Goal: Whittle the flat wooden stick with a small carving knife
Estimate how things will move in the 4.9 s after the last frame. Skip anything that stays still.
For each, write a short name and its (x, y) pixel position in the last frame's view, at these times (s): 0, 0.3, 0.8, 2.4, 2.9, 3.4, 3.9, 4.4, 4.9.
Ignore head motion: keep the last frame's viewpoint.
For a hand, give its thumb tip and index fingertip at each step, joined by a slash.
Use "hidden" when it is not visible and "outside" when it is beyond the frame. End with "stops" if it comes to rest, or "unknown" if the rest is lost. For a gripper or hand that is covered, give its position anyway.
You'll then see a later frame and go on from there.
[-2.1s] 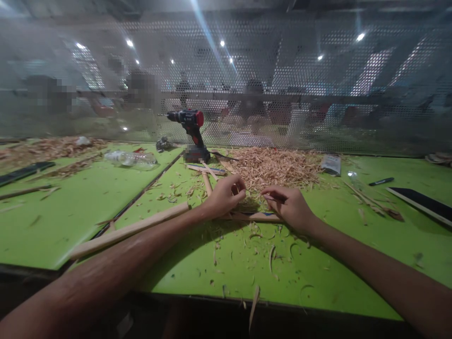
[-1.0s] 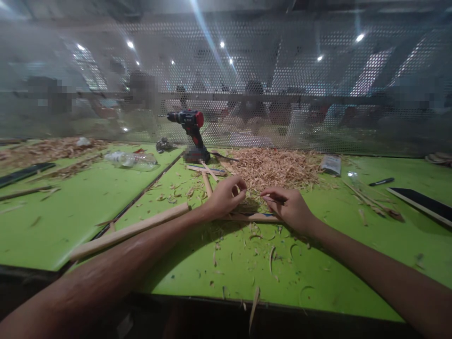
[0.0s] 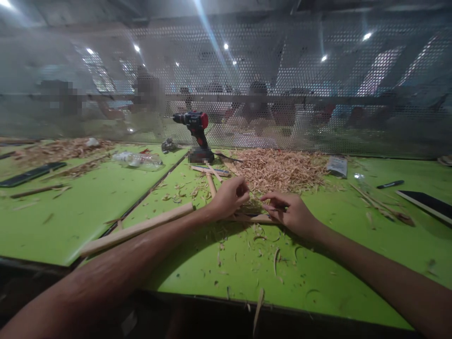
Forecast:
right hand: (262, 207)/(258, 203) (261, 207)/(258, 205) (266, 200)/(262, 202) (265, 202)/(260, 204) (267, 200)/(263, 202) (265, 203)/(260, 204) (268, 200)/(263, 202) stops

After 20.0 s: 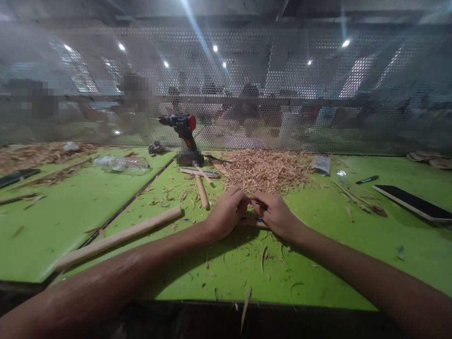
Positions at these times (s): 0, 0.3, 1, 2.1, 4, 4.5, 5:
small carving knife: hidden (258, 204) hidden (262, 197) hidden hidden (282, 174)
left hand: (243, 200)/(243, 208) (243, 200)/(242, 209) (240, 195)/(240, 200) (247, 194)/(244, 194) (250, 194)/(245, 195) (253, 197)/(246, 199) (247, 200)/(245, 201)

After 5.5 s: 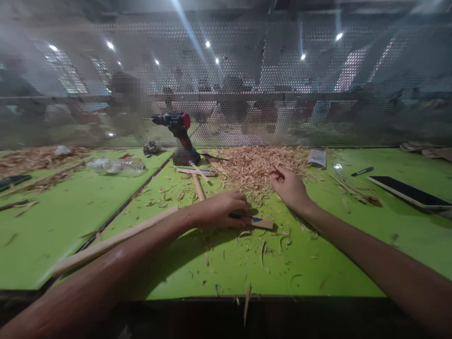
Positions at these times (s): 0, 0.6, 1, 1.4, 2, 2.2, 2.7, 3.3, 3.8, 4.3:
small carving knife: (278, 172) (264, 177) (255, 184) (254, 185) (262, 175) (285, 162) (253, 187) (265, 174) (262, 176) (259, 181)
flat wooden stick with blue mark: (249, 221) (240, 187) (240, 187) (239, 187) (238, 189) (243, 186) (239, 187) (240, 192) (239, 189) (241, 186)
left hand: (249, 221)/(248, 219) (248, 184)/(243, 190) (251, 187)/(242, 189) (251, 186)/(240, 190) (251, 189)/(240, 191) (253, 189)/(241, 191) (250, 183)/(241, 189) (253, 188)/(244, 195) (248, 184)/(244, 190) (250, 187)/(241, 191)
right hand: (271, 178)/(267, 177) (259, 179)/(251, 182) (253, 187)/(245, 186) (252, 190)/(244, 187) (266, 176)/(257, 171) (277, 164)/(271, 162) (250, 189)/(242, 186) (265, 172)/(258, 173) (258, 179)/(252, 179) (259, 181)/(252, 178)

